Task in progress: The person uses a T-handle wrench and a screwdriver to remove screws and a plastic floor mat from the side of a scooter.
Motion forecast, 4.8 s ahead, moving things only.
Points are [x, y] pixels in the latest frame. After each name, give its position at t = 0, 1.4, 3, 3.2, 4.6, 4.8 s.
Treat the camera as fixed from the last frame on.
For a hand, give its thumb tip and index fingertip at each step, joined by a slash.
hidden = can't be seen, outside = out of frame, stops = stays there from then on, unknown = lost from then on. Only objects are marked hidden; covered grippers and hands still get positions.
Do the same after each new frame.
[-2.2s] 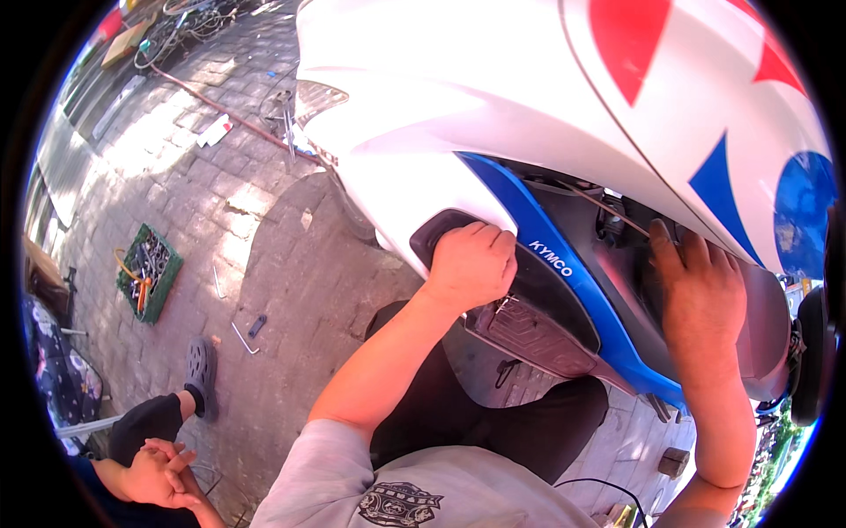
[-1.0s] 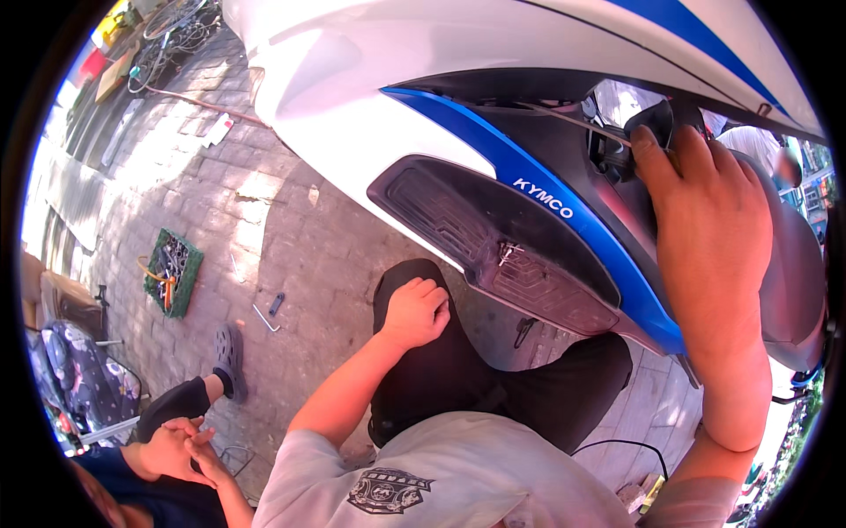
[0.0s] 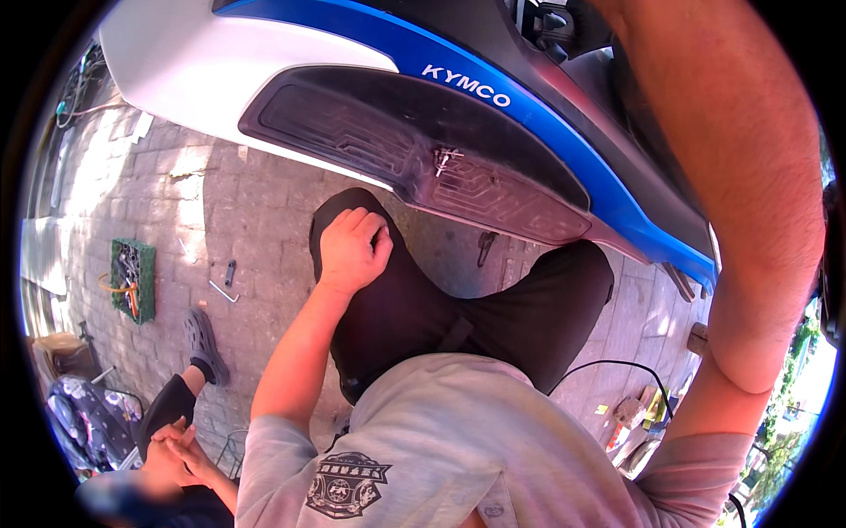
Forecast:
yellow-handled screwdriver: hidden hidden [590, 144] [578, 231] [578, 280] [578, 285]
left hand: [383, 232]/[381, 230] [384, 234]/[383, 232] [423, 230]/[418, 227] [467, 218]/[467, 210] [508, 202]/[517, 176] [443, 174]/[457, 153]

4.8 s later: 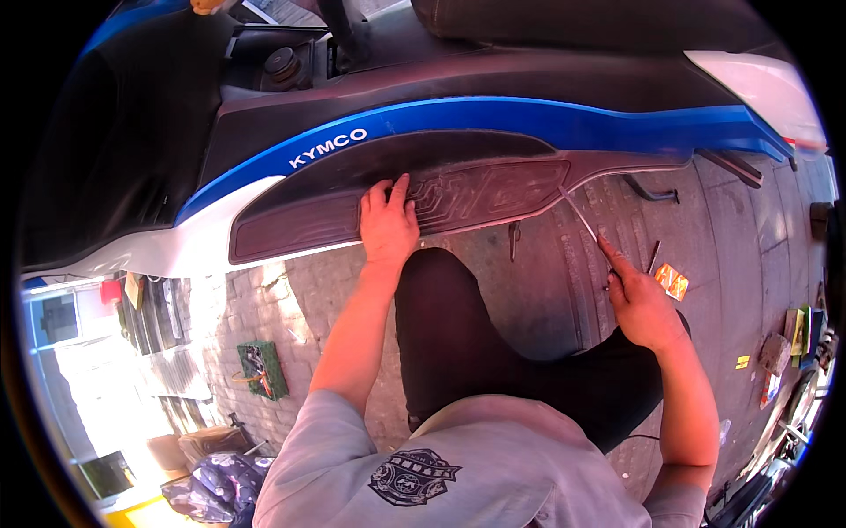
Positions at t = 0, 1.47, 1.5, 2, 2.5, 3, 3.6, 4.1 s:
bunch of small metal screws: hidden [398, 188] [398, 189] [405, 187] [404, 184] [419, 184] [400, 204] hidden
left hand: [412, 202]/[410, 179] [404, 191]/[396, 179] [404, 191]/[397, 180] [410, 187]/[406, 178] [411, 181]/[406, 174] [420, 187]/[417, 177] [388, 194]/[388, 187] [450, 190]/[437, 181]

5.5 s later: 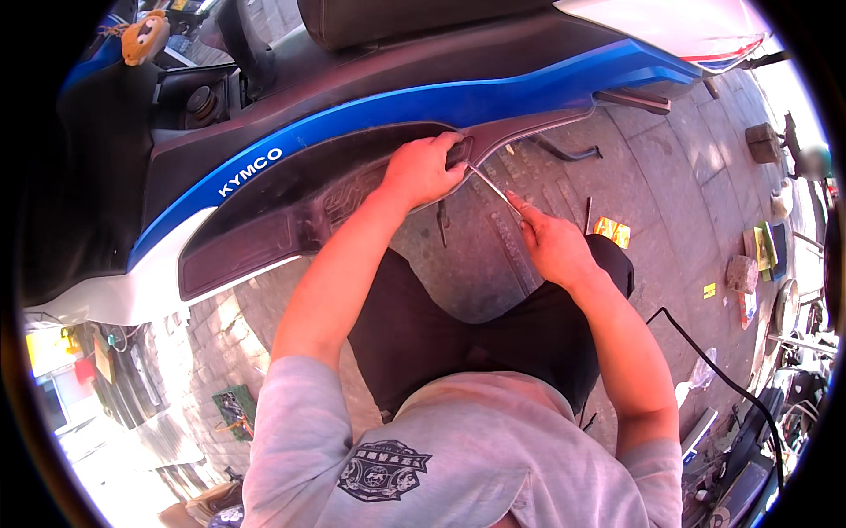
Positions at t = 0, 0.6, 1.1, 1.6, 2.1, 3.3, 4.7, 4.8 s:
yellow-handled screwdriver: [509, 202] [492, 190] [488, 184] [473, 183] [468, 174] [471, 295] stops
dark ribbed scooter floor mat: [378, 185] [384, 189] [413, 202] [379, 191] [365, 193] [355, 226] [328, 334] [350, 320]
left hand: [463, 166]/[458, 135] [453, 167]/[439, 159] [437, 158]/[424, 153] [445, 173]/[416, 162] [439, 164]/[413, 166] [370, 249]/[374, 249] [361, 367]/[352, 370] [381, 352]/[375, 357]
right hand: [527, 228]/[512, 193] [528, 221]/[498, 181] [518, 219]/[497, 176] [488, 211]/[477, 169] [480, 206]/[471, 167] [382, 215]/[386, 191] [420, 154]/[411, 156] [420, 153]/[413, 155]

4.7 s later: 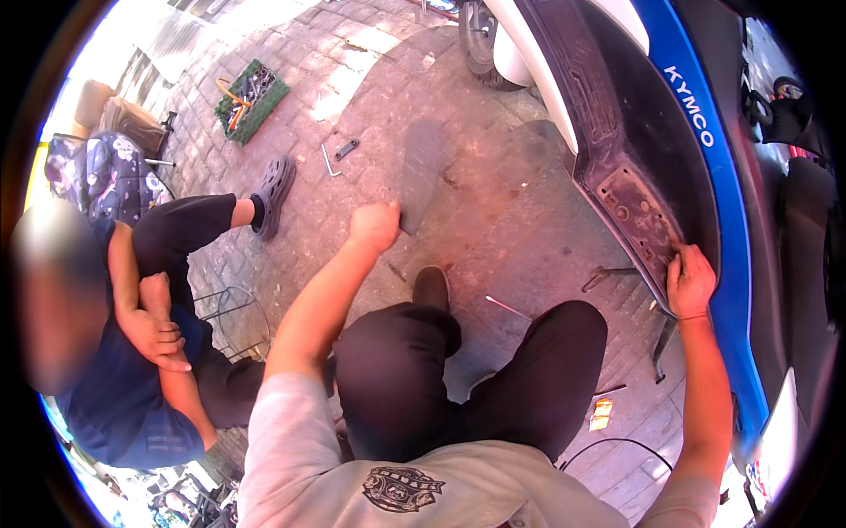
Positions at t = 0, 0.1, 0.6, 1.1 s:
dark ribbed scooter floor mat: [422, 174] [442, 191] stops
left hand: [401, 229]/[390, 218] [423, 242]/[410, 234] [474, 203]/[481, 195] [485, 220]/[491, 203]
right hand: [680, 257]/[677, 247] [682, 257]/[679, 249] [695, 271]/[691, 259] [689, 259]/[684, 248]

